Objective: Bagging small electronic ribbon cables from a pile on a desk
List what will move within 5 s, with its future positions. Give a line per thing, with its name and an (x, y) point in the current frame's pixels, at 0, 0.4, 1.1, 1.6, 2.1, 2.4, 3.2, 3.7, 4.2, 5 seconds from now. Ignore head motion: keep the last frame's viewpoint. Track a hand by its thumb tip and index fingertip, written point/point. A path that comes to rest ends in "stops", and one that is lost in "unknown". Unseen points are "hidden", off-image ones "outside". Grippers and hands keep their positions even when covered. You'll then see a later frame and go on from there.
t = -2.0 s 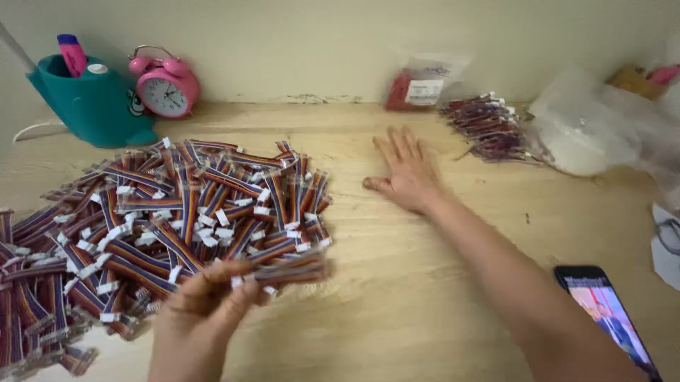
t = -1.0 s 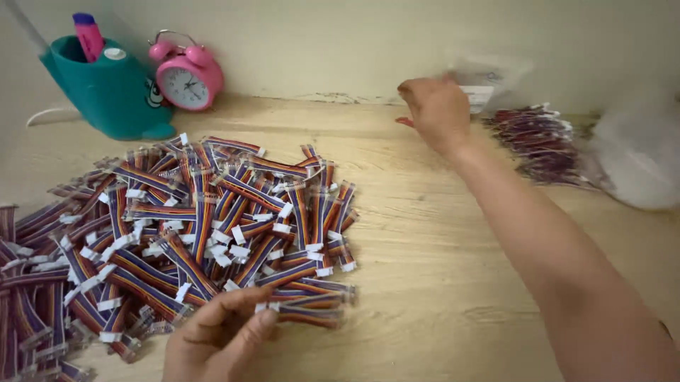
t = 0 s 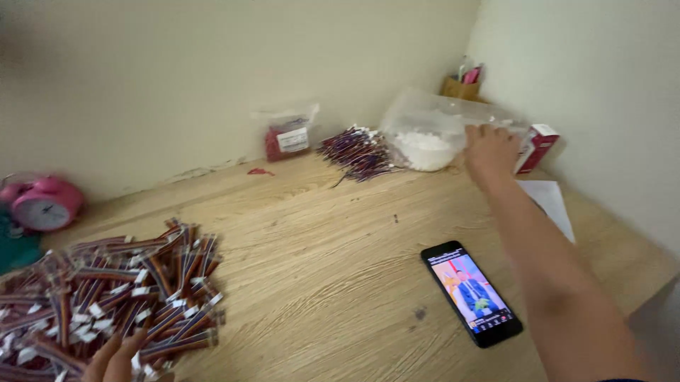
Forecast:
clear plastic zip bag: (446, 122) (428, 89) outside outside (55, 319) (194, 281) (186, 256) outside outside (72, 307)
large pile of ribbon cables: (106, 297) (106, 297) (106, 297) (14, 373) (73, 354) (180, 334) (251, 297) (250, 290) (236, 292) (236, 292)
left hand: (168, 376)/(139, 336) (190, 372)/(176, 332) outside outside outside (13, 352)/(46, 348) (15, 338)/(64, 312) outside outside (56, 378)/(33, 342)
right hand: (468, 144)/(470, 131) (483, 89)/(481, 87) outside (99, 279)/(115, 246) (59, 283)/(80, 271) (186, 264)/(169, 249) (265, 193)/(272, 185) (301, 285)/(318, 246) outside/(185, 360) outside/(44, 374)

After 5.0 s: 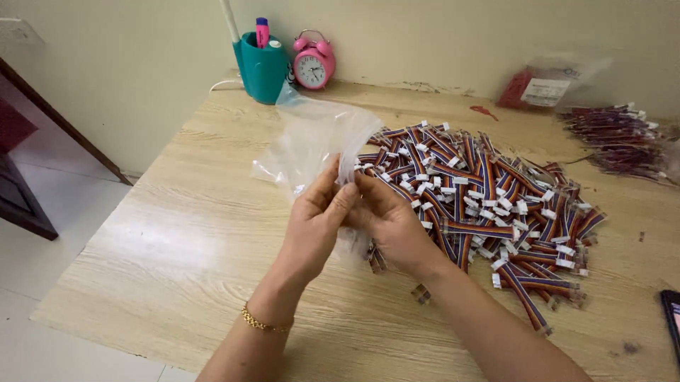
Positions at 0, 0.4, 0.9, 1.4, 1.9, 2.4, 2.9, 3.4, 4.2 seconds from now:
clear plastic zip bag: (317, 149) (324, 161) (306, 191) (308, 234) (318, 254) (264, 194) (263, 186) (261, 200) (268, 198)
left hand: (350, 186)/(338, 154) (325, 198)/(331, 142) (377, 211)/(387, 149) (393, 283)/(413, 225) (171, 221)/(185, 213) (142, 229)/(153, 225) (161, 227)/(160, 222) (359, 180)/(347, 140) (342, 183)/(349, 157)
right hand: (344, 218)/(341, 179) (390, 184)/(388, 168) (345, 201)/(331, 176) (241, 166)/(222, 189) (216, 211)/(216, 160) (297, 188)/(273, 197) (346, 225)/(331, 212) (350, 228)/(338, 223) (547, 222)/(590, 209)

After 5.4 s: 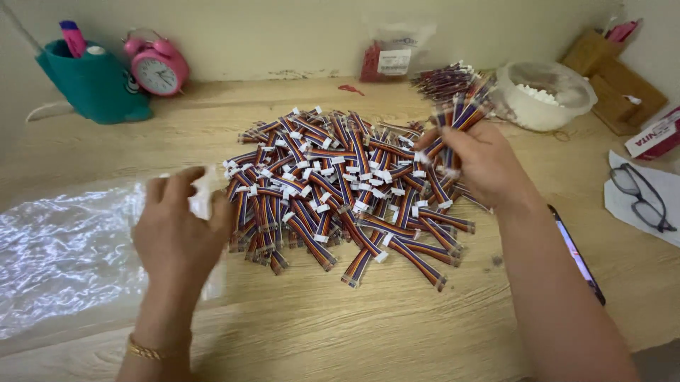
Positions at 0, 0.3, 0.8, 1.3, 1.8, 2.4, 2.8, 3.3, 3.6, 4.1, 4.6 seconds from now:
gathered bundle of ribbon cables: (455, 127) (369, 197) (339, 210) (297, 202) (332, 202) (320, 207) (313, 209) (315, 210) (312, 212) (328, 206) (281, 203)
left hand: (221, 196)/(209, 173) (356, 184)/(357, 177) (317, 182)/(330, 181) (270, 174)/(283, 179) (325, 188)/(337, 189) (312, 183)/(331, 179) (302, 184)/(321, 182) (305, 183)/(324, 182) (319, 187)/(332, 190) (355, 203)/(360, 201) (278, 176)/(298, 172)
right hand: (436, 129)/(419, 146) (367, 188)/(349, 197) (338, 220)/(325, 216) (372, 215)/(360, 214) (350, 205)/(341, 197) (377, 223)/(369, 201) (408, 266)/(428, 204) (434, 254)/(431, 221) (441, 223)/(436, 198) (349, 236)/(340, 199) (400, 243)/(392, 219)

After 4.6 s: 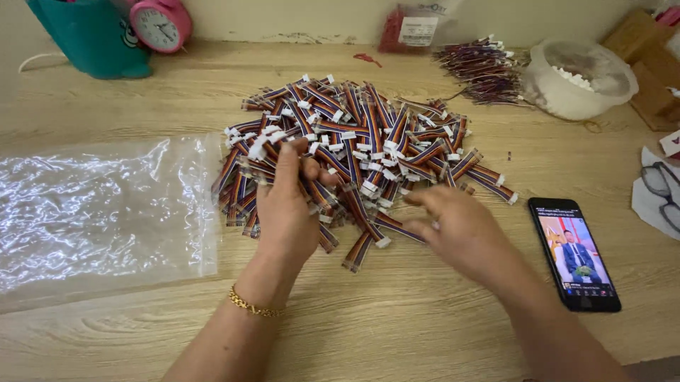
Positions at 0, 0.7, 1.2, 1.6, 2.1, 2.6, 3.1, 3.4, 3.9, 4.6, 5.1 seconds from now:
gathered bundle of ribbon cables: (289, 175) (339, 187) (276, 164) (273, 163) (275, 163) (293, 172) (305, 177) (275, 170) (276, 164) (300, 163) (319, 164)
left hand: (287, 145)/(310, 142) (377, 163)/(340, 177) (281, 135)/(294, 137) (284, 131)/(296, 148) (285, 132)/(298, 156) (308, 141)/(323, 159) (329, 146)/(334, 155) (277, 133)/(310, 144) (275, 127)/(299, 136) (301, 133)/(318, 135) (350, 124)/(322, 130)
right hand: (412, 227)/(406, 201) (369, 190)/(371, 167) (362, 229)/(367, 204) (374, 243)/(368, 237) (353, 243)/(348, 236) (368, 195)/(371, 184) (316, 190)/(323, 172) (348, 156)/(348, 144) (338, 175)/(339, 142) (361, 137)/(381, 103) (346, 125)/(340, 116)

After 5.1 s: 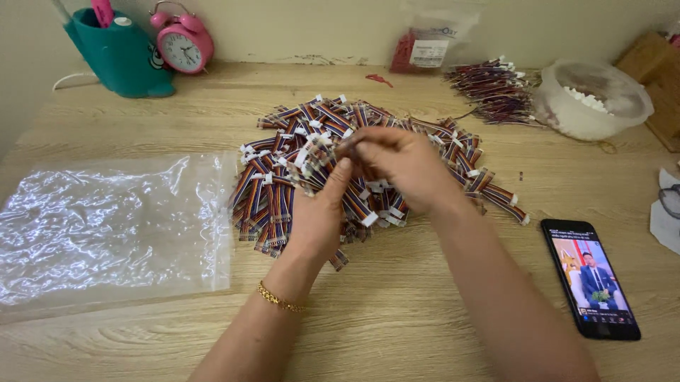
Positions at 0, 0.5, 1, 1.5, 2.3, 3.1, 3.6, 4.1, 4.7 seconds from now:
gathered bundle of ribbon cables: (331, 180) (307, 174) (310, 175) (314, 173) (320, 175) (297, 171) (317, 177) (328, 182) (343, 182)
left hand: (362, 143)/(335, 147) (318, 154)/(328, 155) (316, 148)/(325, 146) (321, 151)/(332, 154) (348, 158)/(343, 142) (313, 141)/(320, 136) (330, 156)/(342, 150) (349, 160)/(356, 158) (365, 164)/(357, 153)
right hand: (358, 143)/(352, 134) (370, 163)/(367, 149) (390, 147)/(404, 152) (368, 149)/(381, 150) (361, 169)/(347, 165) (433, 146)/(449, 162) (407, 172)/(413, 148) (421, 132)/(429, 116) (396, 143)/(392, 133)

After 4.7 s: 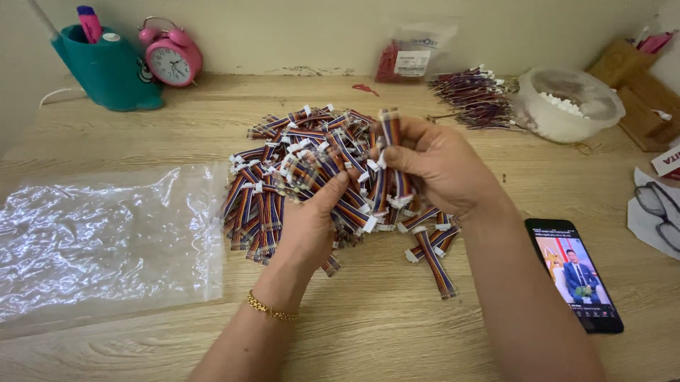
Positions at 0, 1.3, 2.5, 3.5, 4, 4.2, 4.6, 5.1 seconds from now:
clear plastic zip bag: (106, 244) (106, 244) (106, 244) (88, 249) (90, 250) (83, 252) (73, 250) (65, 288)
gathered bundle of ribbon cables: (329, 191) (330, 190) (313, 190) (308, 188) (301, 198) (296, 202) (226, 200) (169, 180)
left hand: (350, 173)/(342, 162) (358, 166)/(336, 169) (305, 158)/(335, 169) (238, 254)/(201, 213) (219, 237)/(198, 236) (201, 236)/(202, 234) (200, 239)/(183, 228) (176, 234)/(183, 231)
right hand: (378, 152)/(374, 142) (366, 138)/(350, 146) (289, 196)/(299, 161) (293, 200)/(289, 186) (281, 210)/(282, 188) (281, 205)/(280, 193) (205, 198)/(202, 199) (122, 195)/(134, 187)

